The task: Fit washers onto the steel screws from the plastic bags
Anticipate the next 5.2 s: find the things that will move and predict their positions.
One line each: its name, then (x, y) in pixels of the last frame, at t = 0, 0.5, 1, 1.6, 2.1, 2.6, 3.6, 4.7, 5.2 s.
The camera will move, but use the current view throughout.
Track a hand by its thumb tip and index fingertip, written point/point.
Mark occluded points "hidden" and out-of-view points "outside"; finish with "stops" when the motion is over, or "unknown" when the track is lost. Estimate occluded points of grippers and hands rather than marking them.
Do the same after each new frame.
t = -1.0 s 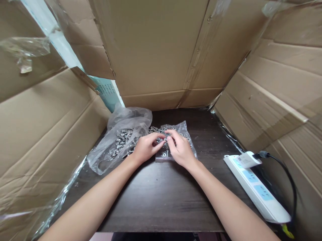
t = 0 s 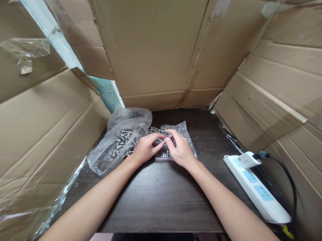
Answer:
right hand: (167, 139)/(164, 132) (167, 141)/(163, 133) (165, 140)/(164, 134) (165, 141)/(165, 132) (165, 140)/(164, 133) (165, 141)/(164, 133) (167, 139)/(164, 133) (169, 137)/(166, 131) (174, 139)/(169, 128)

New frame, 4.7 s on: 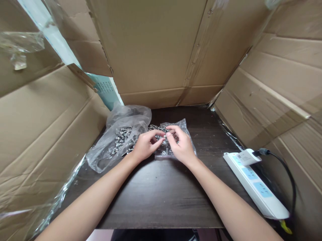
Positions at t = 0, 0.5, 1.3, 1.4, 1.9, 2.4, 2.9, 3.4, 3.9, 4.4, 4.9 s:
right hand: (168, 134)/(166, 129) (173, 137)/(168, 125) (169, 133)/(167, 138) (168, 134)/(166, 138) (168, 134)/(167, 140) (169, 134)/(168, 138) (169, 134)/(167, 137) (169, 138)/(167, 136) (168, 133)/(168, 142) (168, 135)/(168, 140) (167, 137)/(166, 137)

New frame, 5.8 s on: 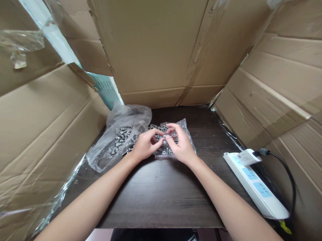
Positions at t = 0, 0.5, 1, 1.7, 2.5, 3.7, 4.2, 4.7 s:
right hand: (168, 137)/(165, 127) (168, 136)/(164, 131) stops

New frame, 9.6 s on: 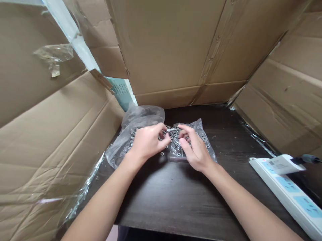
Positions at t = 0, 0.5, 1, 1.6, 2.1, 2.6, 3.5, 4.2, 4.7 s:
left hand: (164, 134)/(165, 132) (142, 128)/(142, 129) (171, 142)/(173, 140) (175, 145)/(177, 142) (175, 143)/(178, 141) (175, 144)/(179, 143) (174, 140)/(175, 139) (176, 140)/(180, 132) (176, 139)/(179, 135)
right hand: (180, 139)/(177, 127) (184, 135)/(181, 128) (177, 145)/(176, 145) (177, 141)/(178, 143) (183, 139)/(181, 141) (181, 140)/(181, 140) (180, 138)/(177, 140) (181, 139)/(178, 139) (179, 138)/(176, 137)

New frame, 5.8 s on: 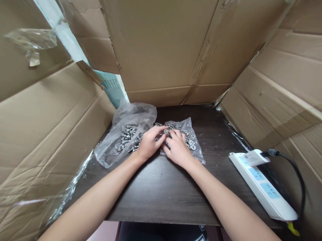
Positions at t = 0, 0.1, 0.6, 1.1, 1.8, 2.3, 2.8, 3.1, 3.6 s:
steel screw: (165, 133) (165, 132) (162, 128) (165, 130) (167, 134) (167, 133) (170, 133) (172, 136) (173, 136)
small steel nut: hidden hidden (159, 154) (172, 132) (169, 134) (169, 134) (172, 132) (174, 134) (174, 137)
left hand: (165, 134)/(168, 129) (165, 133)/(168, 129) (161, 129)/(164, 125) (164, 133)/(166, 128) (165, 137)/(168, 126) (166, 136)/(168, 125) (168, 139)/(172, 129) stops
right hand: (163, 143)/(161, 139) (163, 143)/(160, 139) (159, 152)/(158, 150) (172, 133)/(169, 135) (170, 135)/(169, 136) (171, 135)/(166, 132) (171, 133)/(179, 143) (174, 133)/(179, 144) (174, 133)/(178, 141)

